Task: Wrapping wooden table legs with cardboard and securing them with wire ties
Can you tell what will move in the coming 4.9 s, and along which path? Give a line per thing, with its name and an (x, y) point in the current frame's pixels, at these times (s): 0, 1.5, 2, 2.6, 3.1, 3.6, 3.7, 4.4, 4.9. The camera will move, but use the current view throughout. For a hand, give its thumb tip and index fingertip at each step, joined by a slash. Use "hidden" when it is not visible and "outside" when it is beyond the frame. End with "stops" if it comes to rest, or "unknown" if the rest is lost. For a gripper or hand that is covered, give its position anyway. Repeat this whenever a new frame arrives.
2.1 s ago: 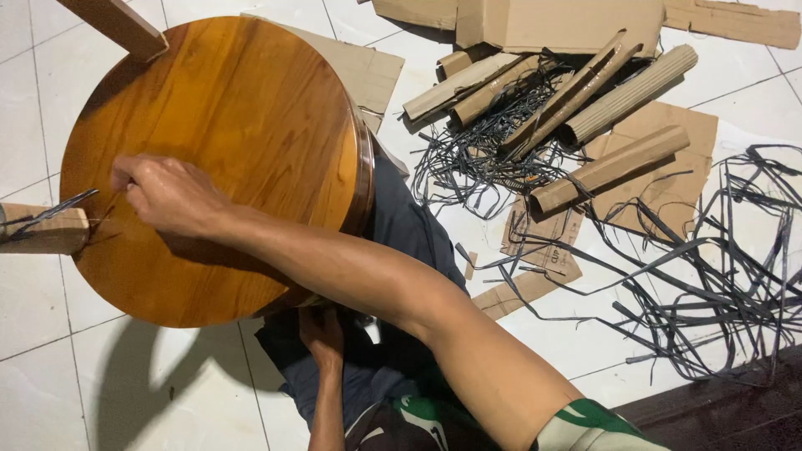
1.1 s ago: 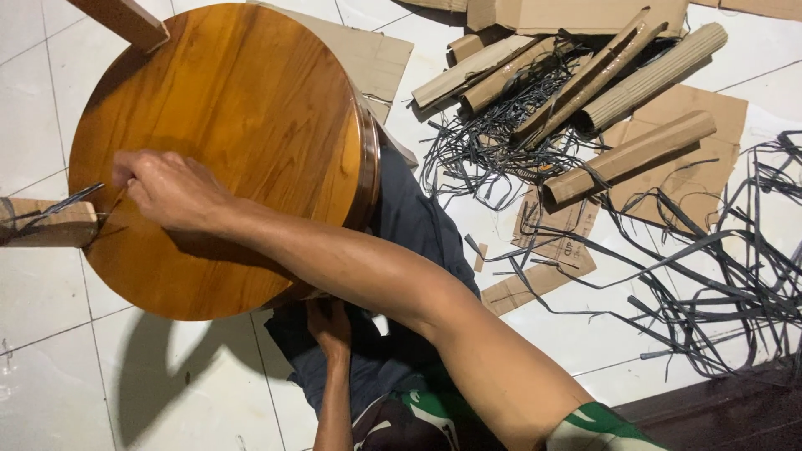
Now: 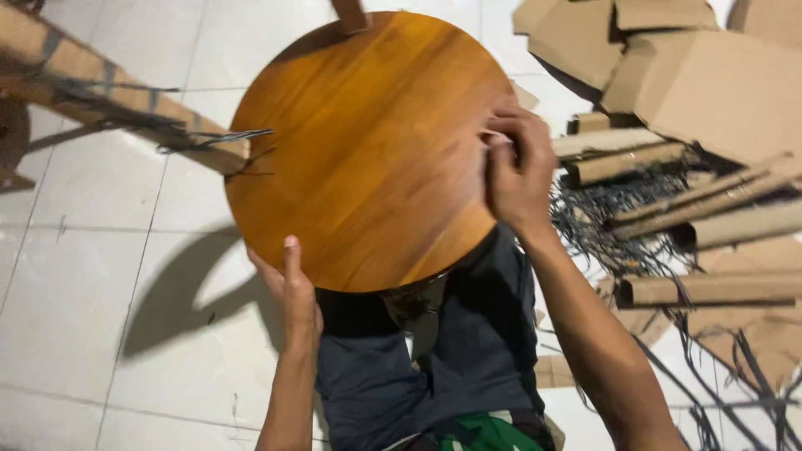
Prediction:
round wooden chair: (373, 150) (340, 166) (333, 152) (275, 118) (281, 86) (298, 80) (296, 77) (288, 92) (287, 109)
left hand: (296, 226)/(243, 241) (255, 231)/(240, 250) (206, 190)/(234, 203) (151, 141)/(164, 150) (153, 100)/(171, 104) (154, 90)/(175, 85) (162, 103)/(177, 98) (170, 149)/(193, 145) (147, 149)/(180, 143)
right hand: (492, 134)/(485, 125) (454, 150)/(493, 110) (437, 57)/(440, 87) (381, 15)/(387, 49) (392, 3)/(413, 27) (406, 11)/(425, 23) (407, 14)/(423, 29) (406, 51)/(434, 59) (421, 108)/(439, 128)

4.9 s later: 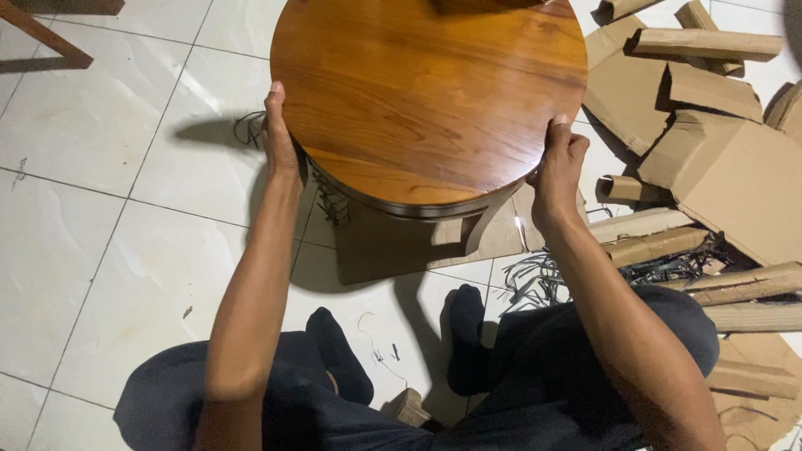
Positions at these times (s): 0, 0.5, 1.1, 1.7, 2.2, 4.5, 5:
round wooden chair: (429, 78) (433, 74) (438, 83) (429, 89) (433, 67) (567, 136) (555, 144)
left hand: (279, 81)/(285, 83) (293, 117)/(301, 104) (308, 105)/(312, 97) (311, 114)/(302, 105) (338, 133)/(307, 145) unknown
right hand: (562, 111)/(555, 134) (566, 97)/(553, 113) (569, 90)/(548, 102) (579, 79)/(562, 85) (591, 57)/(570, 63) (590, 156)/(568, 137) (523, 247)/(521, 220)

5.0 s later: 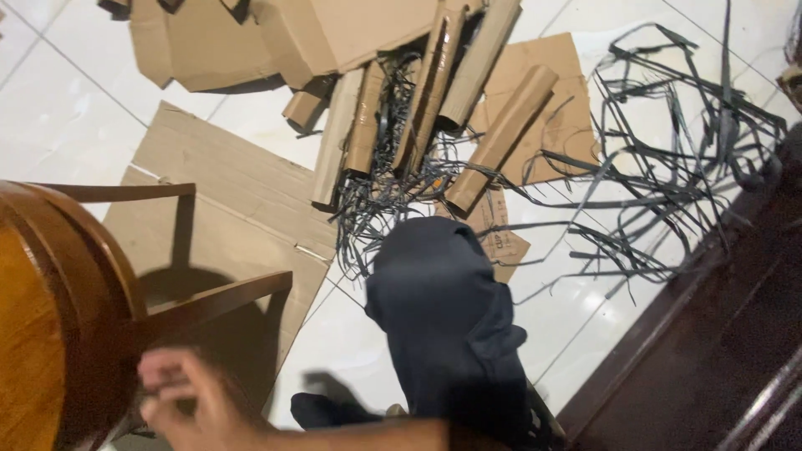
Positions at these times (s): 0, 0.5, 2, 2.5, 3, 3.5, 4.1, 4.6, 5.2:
round wooden chair: (56, 296) (94, 276) outside stops
folded cardboard sleeve: (501, 140) (501, 140) (254, 280) (259, 332) (260, 345) (232, 322) (221, 328) (215, 314) (231, 304)
right hand: (151, 413)/(145, 369) (481, 190)/(477, 182) (304, 260)/(268, 246) (283, 349)/(238, 292) (276, 360)/(233, 306) (246, 299)/(225, 257) (233, 309)/(218, 274) (230, 315)/(203, 277) (245, 315)/(217, 288)

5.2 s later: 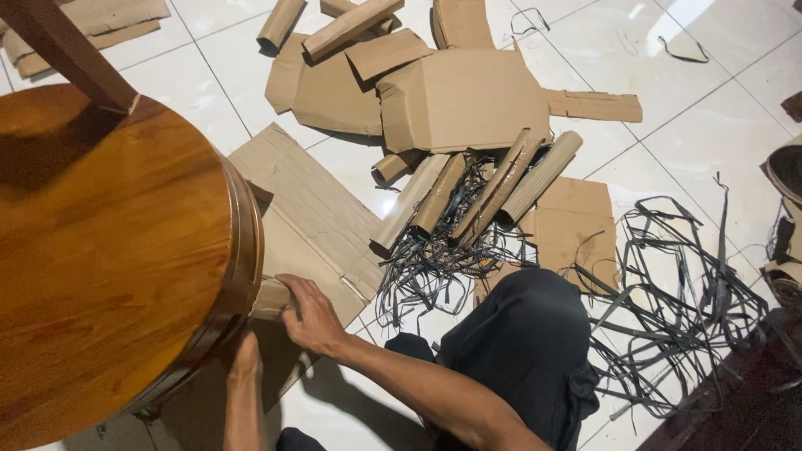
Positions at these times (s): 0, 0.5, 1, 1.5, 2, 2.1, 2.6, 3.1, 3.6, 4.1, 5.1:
folded cardboard sleeve: (276, 298) (277, 301) (273, 303) (277, 303) (278, 303) (278, 304) (281, 300) (281, 296) (285, 297) (278, 293) (289, 288)
left hand: (253, 318)/(259, 315) (266, 323)/(279, 326) (279, 292)/(275, 301) (283, 283)/(275, 304) (269, 289)/(264, 286) (269, 293)/(271, 284) (277, 288)/(280, 304) (274, 289)/(275, 278) (271, 292)/(279, 288) (271, 279)/(265, 286) (283, 279)/(285, 277)
right hand: (291, 312)/(277, 279) (287, 322)/(297, 286) (287, 322)/(283, 286) (291, 322)/(287, 289) (285, 321)/(286, 275) (286, 316)/(272, 270) (268, 313)/(268, 286) (280, 312)/(270, 284) (279, 314)/(274, 279) (374, 260)/(377, 241) (323, 235)/(317, 219)

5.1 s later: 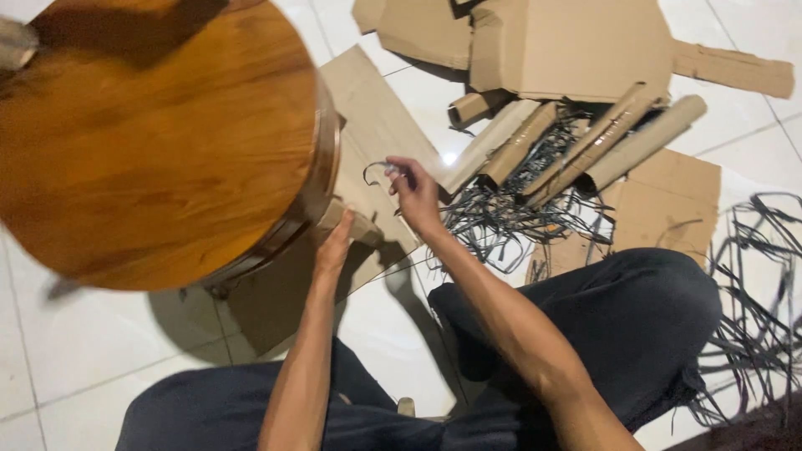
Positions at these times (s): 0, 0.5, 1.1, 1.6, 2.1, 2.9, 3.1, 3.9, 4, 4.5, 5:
folded cardboard sleeve: (351, 223) (341, 223) (345, 231) (331, 242) (339, 228) stops
black tie strip: (380, 168) (352, 177) (330, 210) (345, 210) (346, 204) (323, 226) (326, 237) (347, 267) (346, 257) (336, 244) (346, 246)
left hand: (348, 212)/(347, 214) (357, 204)/(355, 203) (350, 218)/(357, 206) (331, 205)/(319, 196) (319, 212)/(306, 204) (321, 237)/(318, 236) (331, 245)/(329, 249) (361, 259)/(356, 253) (354, 258)/(351, 251) (333, 243)/(341, 238) (341, 233)/(349, 235)
right hand: (393, 176)/(390, 159) (357, 182)/(349, 168) (333, 217)/(310, 197) (347, 217)/(319, 203) (348, 209)/(342, 209) (341, 233)/(339, 235) (345, 231)/(340, 231) (332, 248)/(323, 242) (338, 245)/(328, 240) (344, 240)/(331, 242) (342, 239)/(336, 245)

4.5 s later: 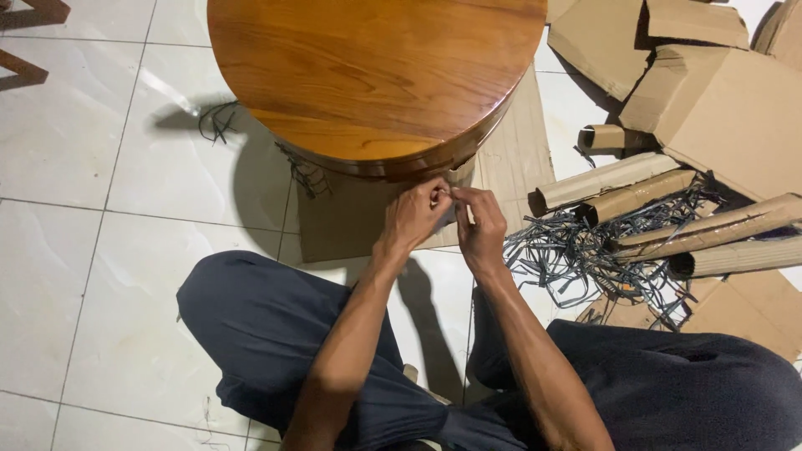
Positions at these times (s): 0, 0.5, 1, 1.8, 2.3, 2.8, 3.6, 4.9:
black tie strip: (449, 198) (454, 204) (480, 180) (484, 174) (450, 181) (452, 177) (453, 181) (458, 181)
left hand: (447, 196)/(449, 196) (453, 191)/(455, 197) (425, 185)/(428, 182) (428, 182)/(441, 193) (426, 185)/(432, 191) (428, 186)/(435, 190) (455, 183)/(446, 185) (452, 185)/(438, 185)
right hand: (459, 198)/(451, 193) (459, 196)/(453, 198) (495, 172)/(480, 179) (521, 164)/(511, 167) (458, 183)/(463, 184) (470, 172)/(464, 179) (463, 187)/(456, 184) (458, 185)/(454, 189)

